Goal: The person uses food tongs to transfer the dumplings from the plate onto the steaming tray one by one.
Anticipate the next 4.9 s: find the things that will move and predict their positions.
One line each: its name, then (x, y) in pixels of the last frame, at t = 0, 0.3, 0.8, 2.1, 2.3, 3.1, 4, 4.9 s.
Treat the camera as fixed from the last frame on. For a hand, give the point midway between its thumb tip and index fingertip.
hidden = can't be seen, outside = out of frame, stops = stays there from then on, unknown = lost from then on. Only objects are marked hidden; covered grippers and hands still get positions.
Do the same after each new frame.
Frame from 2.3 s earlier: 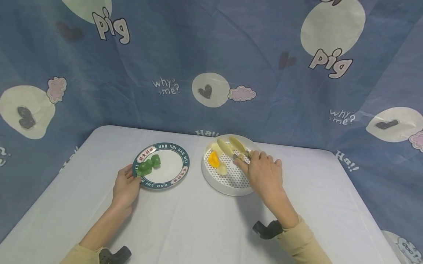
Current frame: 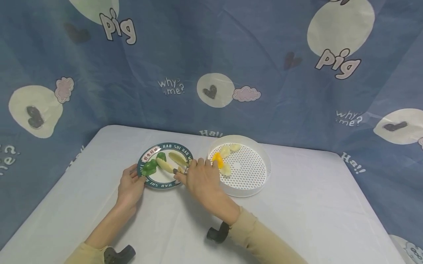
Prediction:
yellow-tipped food tongs: (177, 166) (177, 164) (176, 165) (194, 162) (199, 160) (226, 156) (246, 157) (245, 158)
green dumpling: (161, 156) (161, 156) (161, 154) (179, 152) (183, 149) (210, 145) (231, 145) (228, 163)
right hand: (180, 173) (180, 172) (178, 172) (197, 171) (202, 168) (227, 166) (248, 168) (245, 169)

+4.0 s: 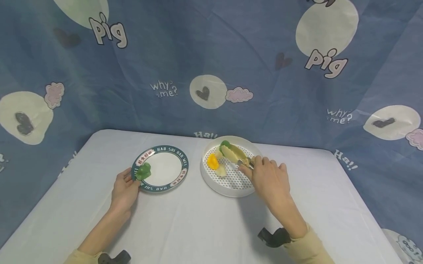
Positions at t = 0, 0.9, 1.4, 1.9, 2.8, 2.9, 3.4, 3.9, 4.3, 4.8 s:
yellow-tipped food tongs: (240, 158) (238, 158) (221, 161) (204, 164) (166, 177) (165, 176) (159, 177) (159, 177) (162, 176) (167, 176)
green dumpling: (225, 145) (223, 164) stops
green dumpling: (143, 172) (143, 172) (143, 172) (143, 172) (143, 172) (143, 172) (143, 172) (146, 169) (150, 168) (155, 168)
right hand: (242, 168) (239, 169) (223, 172) (206, 173) (171, 180) (169, 180) (163, 180) (163, 182) (166, 180) (171, 179)

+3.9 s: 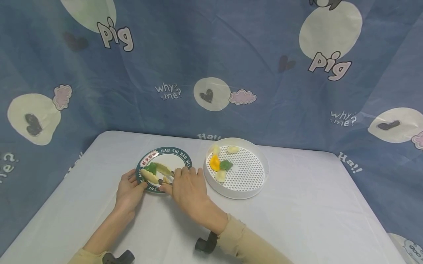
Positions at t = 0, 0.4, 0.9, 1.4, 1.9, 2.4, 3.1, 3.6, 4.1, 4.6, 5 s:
yellow-tipped food tongs: (163, 177) (166, 177) (171, 177) (179, 175) (184, 173) (188, 171) (208, 161) (224, 154) (236, 151) stops
green dumpling: (150, 169) (154, 169) (159, 168) (166, 167) (172, 164) (176, 162) (196, 151) (211, 145) (223, 142) (227, 143) (229, 157)
right hand: (167, 182) (169, 181) (175, 180) (182, 181) (187, 180) (193, 178) (210, 169) (227, 164) (237, 163) stops

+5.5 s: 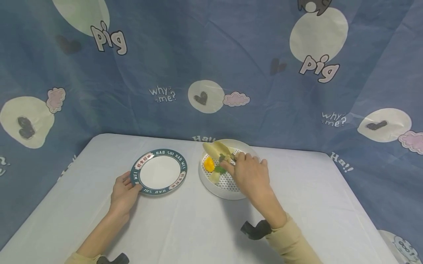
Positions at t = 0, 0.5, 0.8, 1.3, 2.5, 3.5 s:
yellow-tipped food tongs: (223, 155) (211, 160) (202, 164) (185, 178) (184, 188) hidden
right hand: (224, 164) (213, 168) (204, 171) (188, 180) (188, 199) unknown

